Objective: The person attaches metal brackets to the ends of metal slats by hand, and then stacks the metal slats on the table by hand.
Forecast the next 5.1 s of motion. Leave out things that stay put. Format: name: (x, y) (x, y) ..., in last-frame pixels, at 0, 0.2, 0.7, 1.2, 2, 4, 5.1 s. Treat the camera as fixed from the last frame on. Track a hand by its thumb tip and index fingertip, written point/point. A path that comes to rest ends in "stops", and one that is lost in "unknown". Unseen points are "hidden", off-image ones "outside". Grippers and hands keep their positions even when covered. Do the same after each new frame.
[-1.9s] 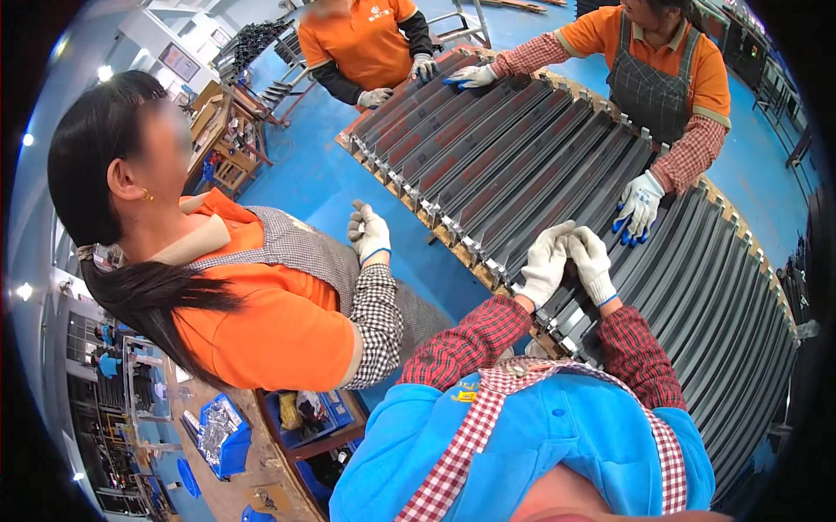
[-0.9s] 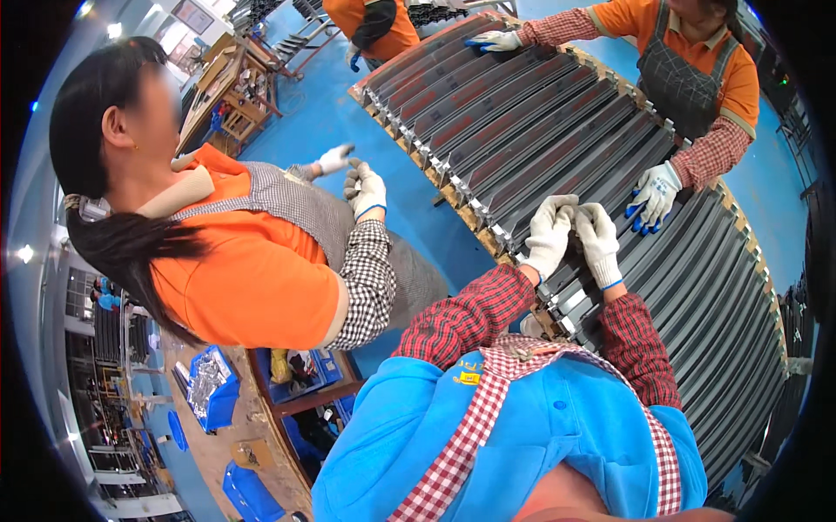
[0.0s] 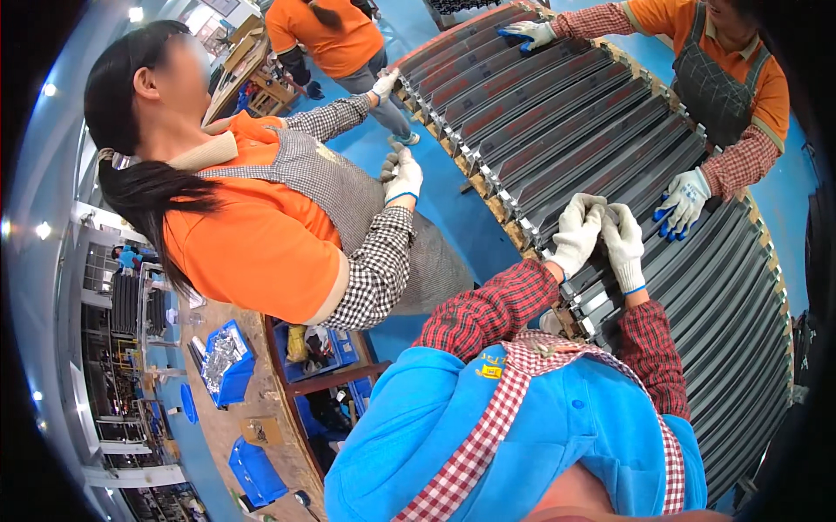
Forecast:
left hand: (596, 211)/(598, 203) (596, 213)/(599, 205) (596, 211)/(599, 204) (597, 208)/(598, 192) (573, 203)/(598, 208) (322, 309)/(323, 302) (265, 436)/(259, 440)
right hand: (605, 222)/(607, 212) (604, 222)/(606, 213) (603, 222)/(604, 213) (608, 220)/(608, 209) (597, 235)/(595, 215) (493, 145)/(489, 136) (327, 282)/(326, 287)

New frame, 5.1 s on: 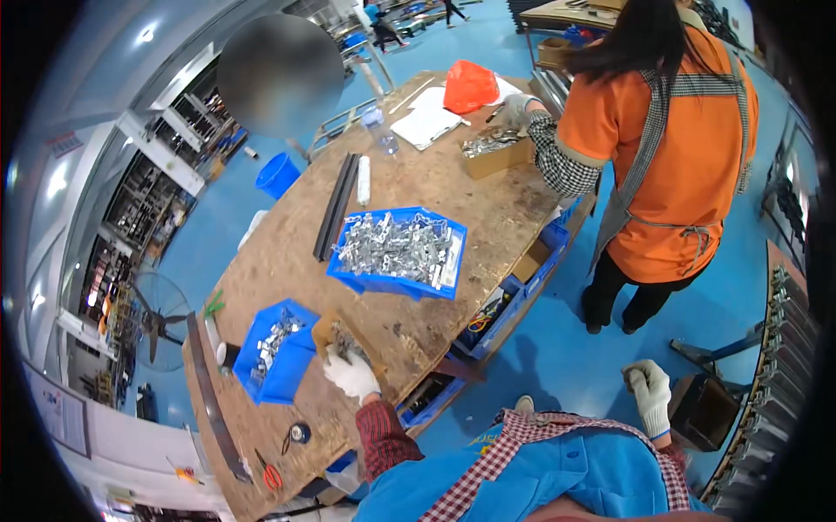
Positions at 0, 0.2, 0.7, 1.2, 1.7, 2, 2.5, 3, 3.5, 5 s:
left hand: (345, 354)/(332, 349) (359, 321)/(349, 310) (606, 355)/(610, 342) (687, 402)/(691, 395) (747, 393)/(750, 392) (765, 402)/(769, 399) (802, 319)/(805, 313) (795, 314)/(797, 309) (800, 302)/(800, 301) unknown
right hand: (637, 376)/(629, 376) (633, 382)/(627, 382) (665, 429)/(659, 431) (691, 468)/(680, 471) (712, 456)/(705, 459) (712, 478)/(715, 476) unknown

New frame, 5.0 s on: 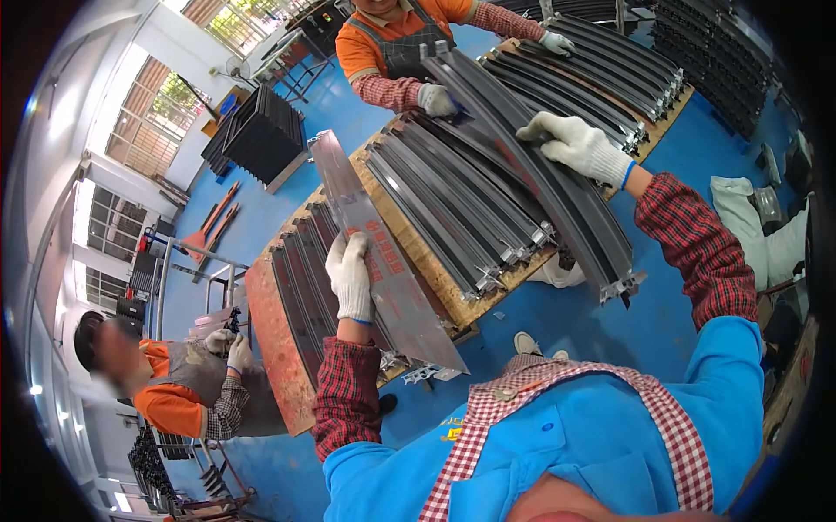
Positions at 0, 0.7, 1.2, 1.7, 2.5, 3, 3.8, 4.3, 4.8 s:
dark curved metal slat: (381, 254) (427, 232) (486, 159) (462, 170) hidden hidden hidden hidden hidden
dark curved metal slat: (536, 170) (541, 136) (527, 129) (506, 146) hidden hidden hidden hidden hidden
dark curved metal slat: (290, 307) (290, 307) (290, 307) (290, 307) (290, 307) (294, 315) (306, 309) (453, 212) (476, 175)
dark curved metal slat: (307, 292) (307, 292) (307, 292) (307, 292) (307, 292) (320, 302) (353, 253) (509, 147) (525, 133)
left hand: (355, 240)/(359, 231) (404, 211)/(403, 205) (472, 151)/(468, 156) (483, 160)/(476, 167) (308, 337)/(300, 338) (306, 334)/(301, 327) (295, 317)/(291, 312) (431, 193)/(425, 196) (467, 158)/(464, 167)
right hand: (548, 152)/(527, 140) (550, 117)/(533, 110) (524, 108)/(511, 107) (503, 121)/(491, 115) (357, 265)/(363, 261) (313, 314)/(313, 306) (342, 224)/(327, 229) (485, 99)/(456, 104) (513, 94)/(489, 96)

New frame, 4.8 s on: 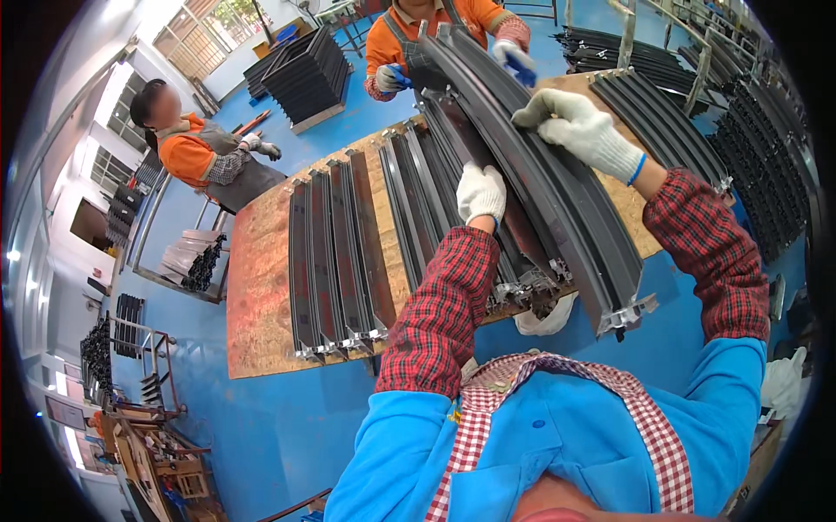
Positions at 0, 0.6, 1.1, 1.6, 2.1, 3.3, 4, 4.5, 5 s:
dark curved metal slat: (549, 170) (510, 170) hidden hidden hidden hidden hidden hidden hidden
dark curved metal slat: (303, 268) (303, 268) (301, 268) (283, 250) (432, 181) (543, 140) stops
dark curved metal slat: (325, 261) (325, 261) (325, 261) (325, 261) (325, 261) (325, 261) (318, 260) (320, 231) (432, 159)
left hand: (487, 170)/(483, 177) (389, 230)/(389, 220) (305, 272)/(295, 270) (278, 251)/(277, 245) (404, 158)/(398, 158) (466, 153)/(466, 150) (320, 265)/(318, 257) (306, 219)/(312, 219) (394, 125)/(405, 135)
right hand: (550, 131)/(525, 124) (514, 142)/(504, 140) (504, 137)/(494, 121) (620, 141)/(618, 136) (660, 178)/(650, 175) (640, 237)/(628, 226) (641, 225)/(624, 216) (669, 211)/(652, 200) (718, 209)/(706, 201)

